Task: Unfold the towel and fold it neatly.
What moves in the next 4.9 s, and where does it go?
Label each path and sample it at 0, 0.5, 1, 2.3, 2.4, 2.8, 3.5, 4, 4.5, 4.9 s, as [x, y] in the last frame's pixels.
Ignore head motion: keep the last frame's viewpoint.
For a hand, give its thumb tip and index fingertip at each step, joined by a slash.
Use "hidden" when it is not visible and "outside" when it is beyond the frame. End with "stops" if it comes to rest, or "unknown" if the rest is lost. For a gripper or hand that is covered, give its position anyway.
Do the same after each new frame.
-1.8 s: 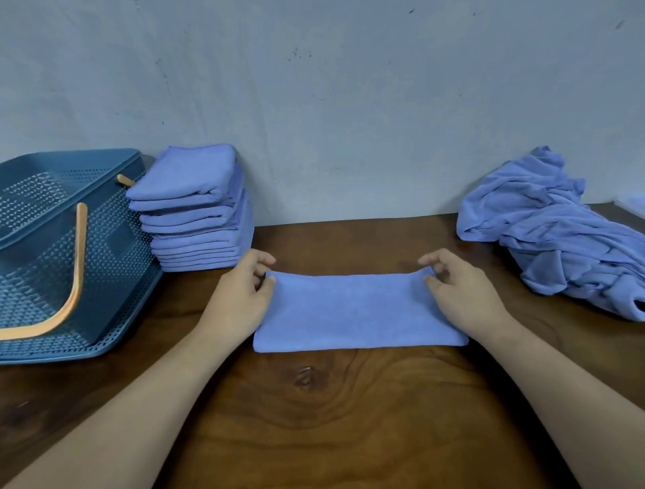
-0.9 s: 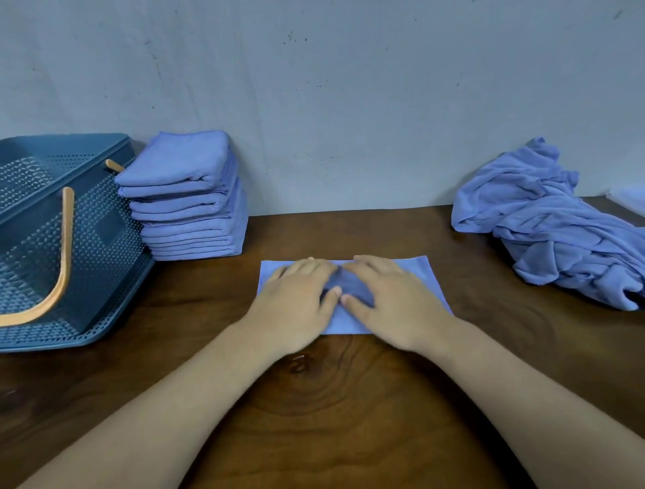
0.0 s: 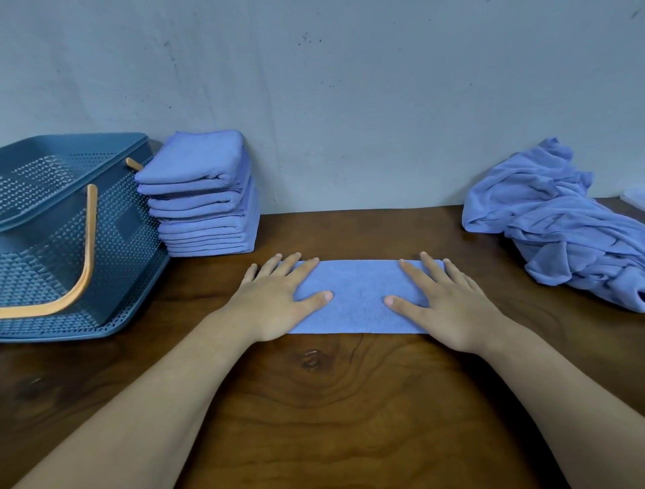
blue towel: [359, 296] [373, 296] [372, 296] [397, 303] [397, 303] [356, 307] [328, 309] [337, 308] stops
left hand: [329, 290]/[318, 255] [383, 302]/[373, 264] [386, 308]/[373, 263] [368, 318]/[362, 275] [357, 316]/[353, 277] [283, 290]/[294, 278] [290, 298]/[294, 274] [285, 278]/[301, 268] [305, 299]/[315, 269] [289, 269]/[290, 275]
right hand: [391, 296]/[401, 257] [391, 295]/[399, 258] [413, 280]/[422, 267] [468, 281]/[450, 257] [464, 272]/[447, 247] [378, 269]/[378, 254] [318, 298]/[310, 265] [371, 260]/[333, 245] [357, 327]/[346, 278] [355, 333]/[344, 278]

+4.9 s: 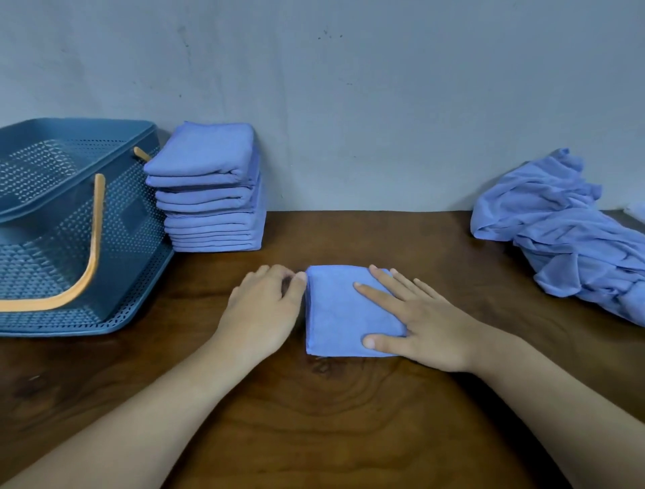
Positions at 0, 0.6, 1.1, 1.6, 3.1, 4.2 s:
blue towel: [351, 311] [359, 309] [367, 285] [372, 285] [212, 142] [203, 135]
left hand: [301, 271]/[301, 276] [349, 294]/[321, 303] [342, 263]/[309, 227] [336, 265]/[334, 258] [166, 129]/[176, 112] [413, 226]/[406, 207]
right hand: [369, 339]/[357, 282] [387, 290]/[400, 294] [400, 278]/[416, 247] [404, 281]/[399, 241] [235, 130]/[241, 115] [493, 212]/[479, 206]

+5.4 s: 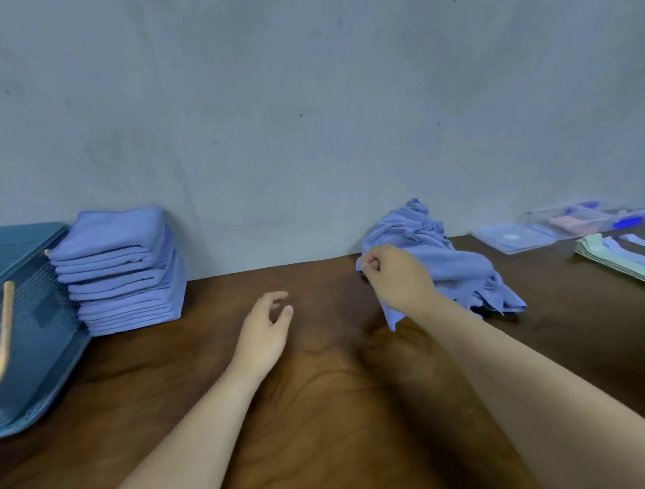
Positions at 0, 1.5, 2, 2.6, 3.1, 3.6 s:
blue towel: [435, 274] [315, 348] [277, 389] [281, 403] [281, 401] [262, 399]
left hand: [287, 305]/[287, 293] [297, 335]/[302, 314] [302, 360]/[263, 376] [285, 346]/[279, 351] [294, 341]/[279, 357] [286, 340]/[278, 332]
right hand: [371, 264]/[372, 278] [311, 336]/[302, 335] [319, 353]/[322, 311] [323, 322]/[315, 312] [329, 319]/[314, 316] [310, 326]/[302, 324]

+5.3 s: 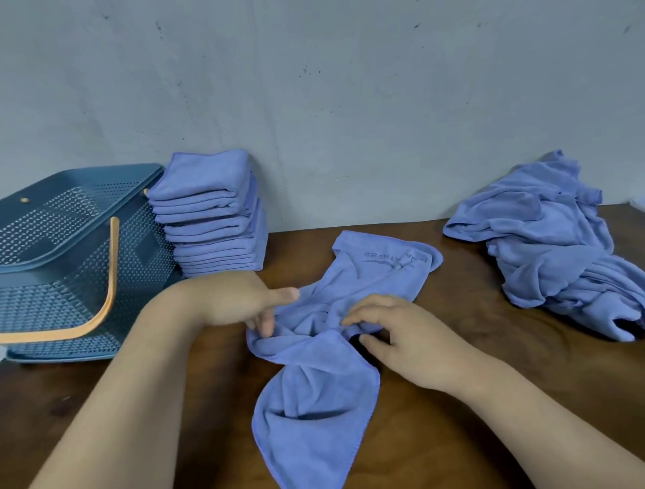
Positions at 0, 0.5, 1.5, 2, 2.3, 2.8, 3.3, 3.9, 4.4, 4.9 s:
blue towel: [333, 338] [348, 318] [357, 322] [358, 325] [365, 348] [369, 363] [368, 369] [362, 344] [362, 334] [370, 326]
left hand: [303, 301]/[275, 332] [286, 365]/[293, 362] [289, 362]/[312, 364] [314, 362]/[325, 352] unknown
right hand: [363, 337]/[341, 324] [433, 296]/[415, 292] [428, 314]/[419, 317] [392, 339]/[397, 353] [389, 319]/[403, 362] [383, 337]/[372, 319] [415, 275]/[406, 262] [393, 235]/[396, 235] [388, 253]/[385, 239] [376, 252]/[380, 227]

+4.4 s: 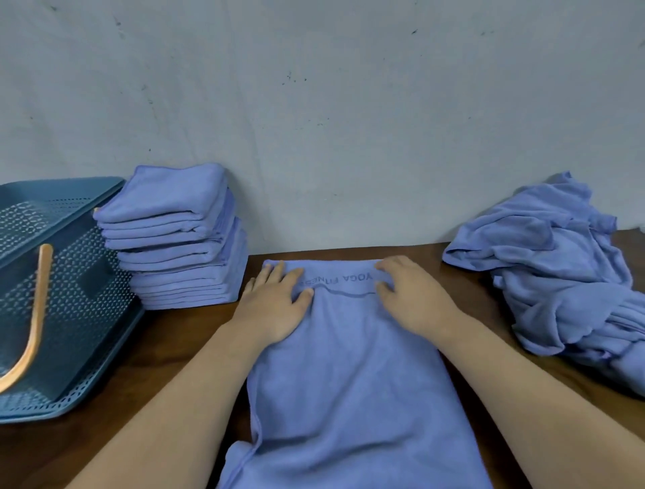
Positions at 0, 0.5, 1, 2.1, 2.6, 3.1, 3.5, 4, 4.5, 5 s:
blue towel: [351, 378] [360, 368] [355, 369] [358, 430] [366, 469] outside outside outside outside [369, 480]
left hand: [309, 286]/[300, 263] [318, 274]/[297, 251] [314, 275]/[292, 252] [244, 436]/[241, 417] outside outside outside outside outside outside
right hand: [381, 283]/[378, 266] [368, 282]/[373, 252] [369, 269]/[379, 246] [465, 419]/[456, 384] outside outside outside outside outside outside

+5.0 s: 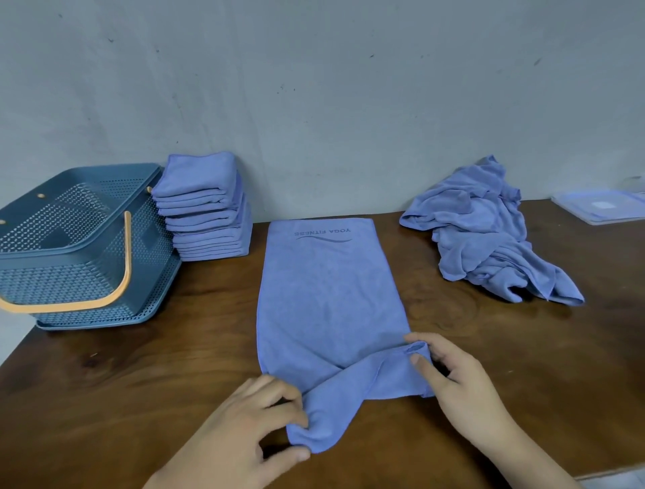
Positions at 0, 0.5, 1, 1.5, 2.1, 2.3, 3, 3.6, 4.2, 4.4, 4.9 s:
blue towel: [333, 328] [333, 313] [335, 314] [333, 319] [334, 318] [337, 325] [333, 299] [334, 295] [338, 351] [337, 354] [334, 345]
left hand: [313, 455]/[305, 435] [270, 326]/[276, 354] [261, 329]/[257, 366] [262, 335]/[265, 364] [239, 334]/[240, 372] [259, 337]/[260, 368] [260, 275]/[277, 288] [326, 310]/[321, 278] [328, 367]/[322, 325] [327, 326]/[326, 299] [294, 282]/[286, 259]
right hand: [414, 356]/[404, 338] [387, 344]/[393, 306] [439, 333]/[416, 320] [417, 372]/[427, 376] [439, 353]/[433, 359] [415, 348]/[413, 347] [415, 289]/[393, 278] [356, 302]/[352, 275] [363, 364]/[356, 324] [347, 338]/[337, 308] [365, 268]/[362, 252]

